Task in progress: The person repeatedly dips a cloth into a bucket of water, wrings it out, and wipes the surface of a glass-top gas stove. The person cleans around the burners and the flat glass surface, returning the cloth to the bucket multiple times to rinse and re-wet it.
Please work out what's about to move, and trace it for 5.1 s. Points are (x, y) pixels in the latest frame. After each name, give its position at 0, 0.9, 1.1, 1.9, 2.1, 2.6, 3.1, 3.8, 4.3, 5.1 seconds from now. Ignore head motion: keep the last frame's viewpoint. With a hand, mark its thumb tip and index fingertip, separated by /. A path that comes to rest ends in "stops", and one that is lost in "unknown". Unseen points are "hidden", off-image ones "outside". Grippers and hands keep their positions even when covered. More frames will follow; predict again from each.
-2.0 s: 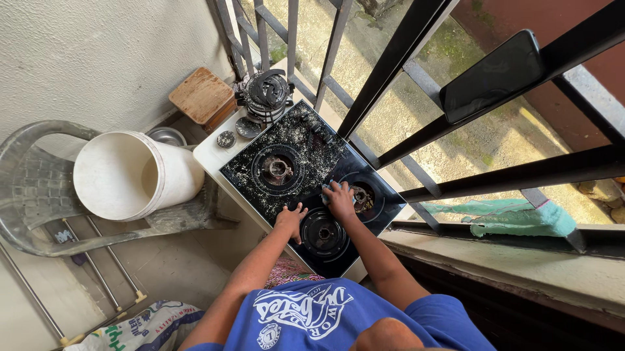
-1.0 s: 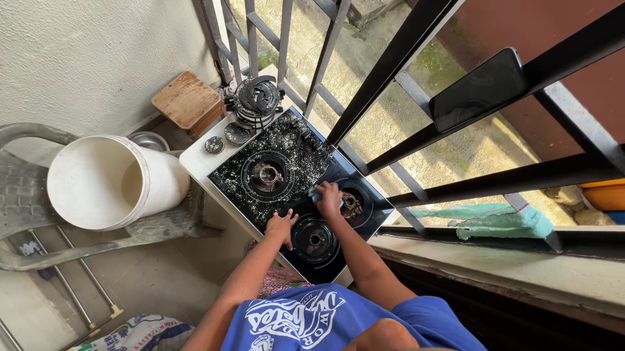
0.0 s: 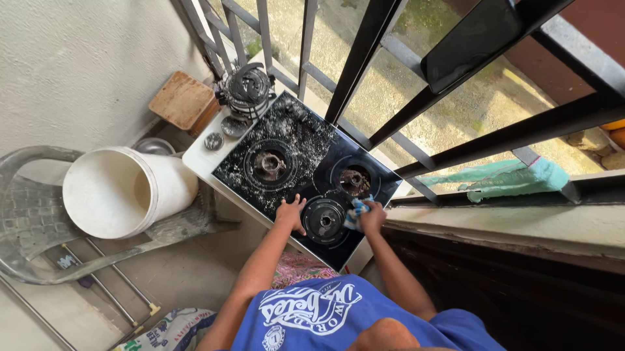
blue and grey striped cloth: (356, 212) (311, 184) (320, 192) (240, 194) (198, 191) (136, 175) (101, 167) (128, 183) (130, 192) (108, 203)
left hand: (302, 237)/(305, 197) (305, 240)/(303, 198) (307, 240)/(304, 198) (243, 220)/(231, 217) (199, 209)/(196, 198) (140, 188)/(132, 185) (91, 175)/(93, 173) (90, 190)/(88, 182) (100, 192)/(100, 190) (99, 175)/(115, 184)
right hand: (364, 206)/(363, 198) (314, 177)/(317, 166) (326, 186)/(328, 170) (244, 189)/(244, 177) (202, 189)/(205, 173) (136, 170)/(136, 158) (109, 154)/(108, 148) (115, 196)/(120, 187) (129, 193)/(138, 189) (96, 193)/(106, 199)

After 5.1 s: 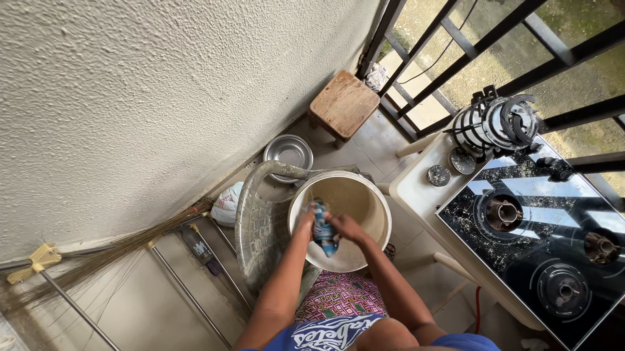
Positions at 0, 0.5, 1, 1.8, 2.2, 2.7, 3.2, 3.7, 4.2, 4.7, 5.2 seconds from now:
blue and grey striped cloth: (323, 230) (328, 205) (322, 217) (327, 221) (316, 227) (323, 229) (318, 233) (326, 232) (334, 227) (332, 219) (328, 197)
left hand: (313, 197)/(319, 206) (309, 201)/(313, 207) (315, 209)/(329, 216) (325, 211)/(322, 212) (310, 204)/(312, 215) (323, 202)/(337, 220) (322, 208)/(328, 213) (336, 208)/(341, 212) (332, 215)/(339, 215) (349, 215)/(345, 219) (343, 219)/(339, 224)
right hand: (322, 223)/(325, 227) (347, 210)/(346, 207) (312, 221)/(322, 219) (319, 205)/(327, 198) (318, 219)/(319, 215) (330, 201)/(327, 198) (320, 207)/(324, 219) (325, 219)/(325, 208) (336, 207)/(323, 200) (319, 203)/(313, 197) (325, 195)/(326, 199)

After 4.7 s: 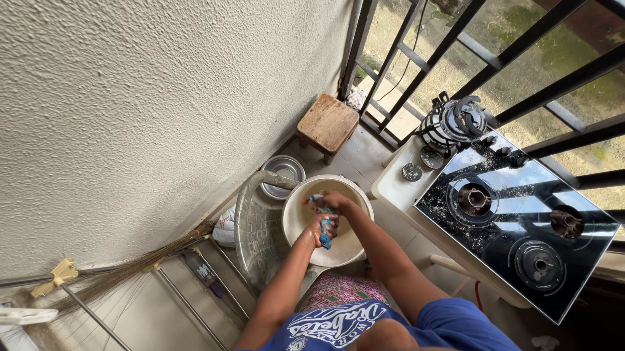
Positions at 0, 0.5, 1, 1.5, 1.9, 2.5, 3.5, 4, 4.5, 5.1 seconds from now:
blue and grey striped cloth: (323, 218) (319, 201) (323, 217) (347, 212) (345, 224) (331, 200) (338, 206) (338, 205) (327, 205) (324, 204)
left hand: (338, 212)/(335, 216) (334, 219)/(331, 224) (333, 209)/(333, 214) (339, 210)/(345, 215) (356, 218)/(351, 221) (351, 208)/(347, 203) (345, 209)/(337, 208) (345, 199)/(330, 194) (332, 195)/(318, 194) (330, 198)/(318, 194)
right hand: (310, 205)/(306, 202) (316, 199)/(318, 203) (329, 186)/(320, 188) (361, 199)/(341, 184) (331, 196)/(327, 198) (328, 200)/(325, 194) (348, 178)/(347, 194) (351, 173)/(351, 190) (352, 182)/(351, 199) (350, 180)/(350, 198)

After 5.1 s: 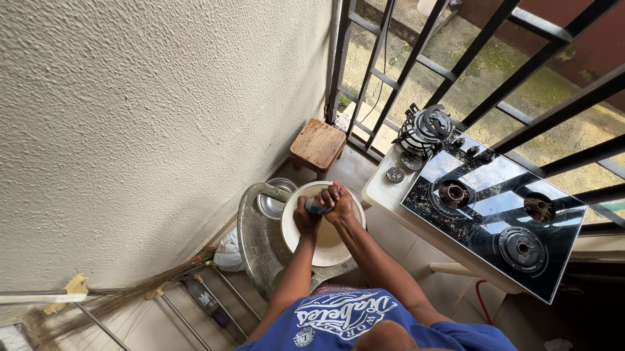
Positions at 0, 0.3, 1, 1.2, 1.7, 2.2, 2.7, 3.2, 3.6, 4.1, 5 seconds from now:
blue and grey striped cloth: (315, 207) (304, 204) (412, 229) (437, 253) (453, 246) (460, 227) (435, 220) (450, 212) (486, 204) (530, 207) (540, 222)
left hand: (321, 201)/(309, 199) (308, 219)/(294, 211) (384, 225)/(381, 229) (411, 241)/(402, 230) (453, 227)/(453, 230) (448, 219)/(437, 190) (406, 190)/(415, 190) (403, 201)/(399, 191) (440, 202)/(436, 193) (503, 211)/(503, 204) (517, 207)/(487, 198)
right hand: (336, 181)/(339, 198) (344, 202)/(342, 208) (422, 224)/(415, 228) (436, 233)/(432, 236) (483, 247)/(464, 233) (487, 229)/(479, 213) (477, 216)/(460, 209) (499, 206)/(493, 203) (545, 215)/(540, 212) (546, 223)/(543, 203) (567, 221)/(566, 221)

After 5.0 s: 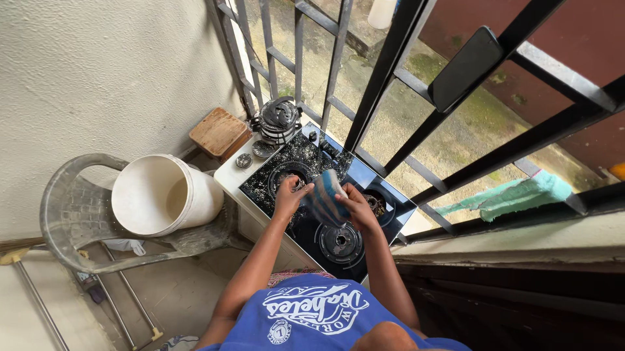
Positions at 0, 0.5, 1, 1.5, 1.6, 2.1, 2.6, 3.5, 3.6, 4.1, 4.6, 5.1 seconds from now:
blue and grey striped cloth: (327, 198) (309, 193) (338, 219) (377, 225) (371, 220) (338, 198) (303, 216) (311, 223) (308, 224) (335, 202) (332, 199) (305, 230)
left hand: (311, 184)/(296, 177) (307, 187)/(304, 186) (332, 206)/(334, 214) (309, 217)/(310, 221) (308, 218)/(310, 221) (302, 221)/(304, 224) (292, 218)/(295, 221) (295, 210)/(299, 218) (299, 209)/(303, 217) (286, 203)/(293, 212) (283, 212)/(288, 221) (287, 207)/(292, 215)
right hand: (336, 195)/(340, 196) (342, 201)/(336, 204) (348, 205)/(337, 205) (370, 236)/(379, 221) (365, 234)/(370, 218) (339, 209)/(335, 196) (309, 231)/(299, 218) (318, 206)/(319, 210) (305, 212)/(308, 213) (340, 199)/(342, 187) (336, 215)/(327, 197) (304, 238)/(297, 231)

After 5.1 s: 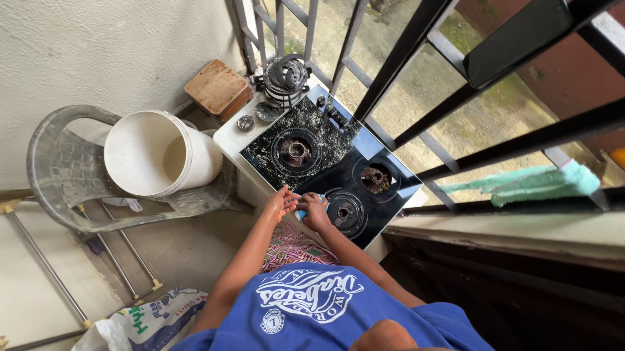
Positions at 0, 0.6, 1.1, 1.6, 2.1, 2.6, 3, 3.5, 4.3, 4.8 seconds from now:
blue and grey striped cloth: (305, 208) (309, 230) (338, 254) (396, 236) (331, 194) (358, 198) (366, 211) (353, 238) (277, 236) (285, 232)
left hand: (287, 183)/(292, 192) (291, 195)/(294, 202) (299, 205)/(300, 210) (308, 219)/(308, 220) (326, 234)/(316, 213) (324, 236)/(316, 215) (324, 236)/(319, 214) (322, 233)/(315, 217) (253, 210)/(258, 216) (275, 208)/(279, 213)
right hand: (304, 216)/(297, 208) (308, 238)/(306, 232) (335, 258)/(336, 252) (393, 230)/(394, 222) (329, 202)/(321, 194) (356, 202)/(353, 193) (371, 214)/(365, 206) (360, 242)/(354, 232) (284, 230)/(283, 224) (279, 214)/(284, 215)

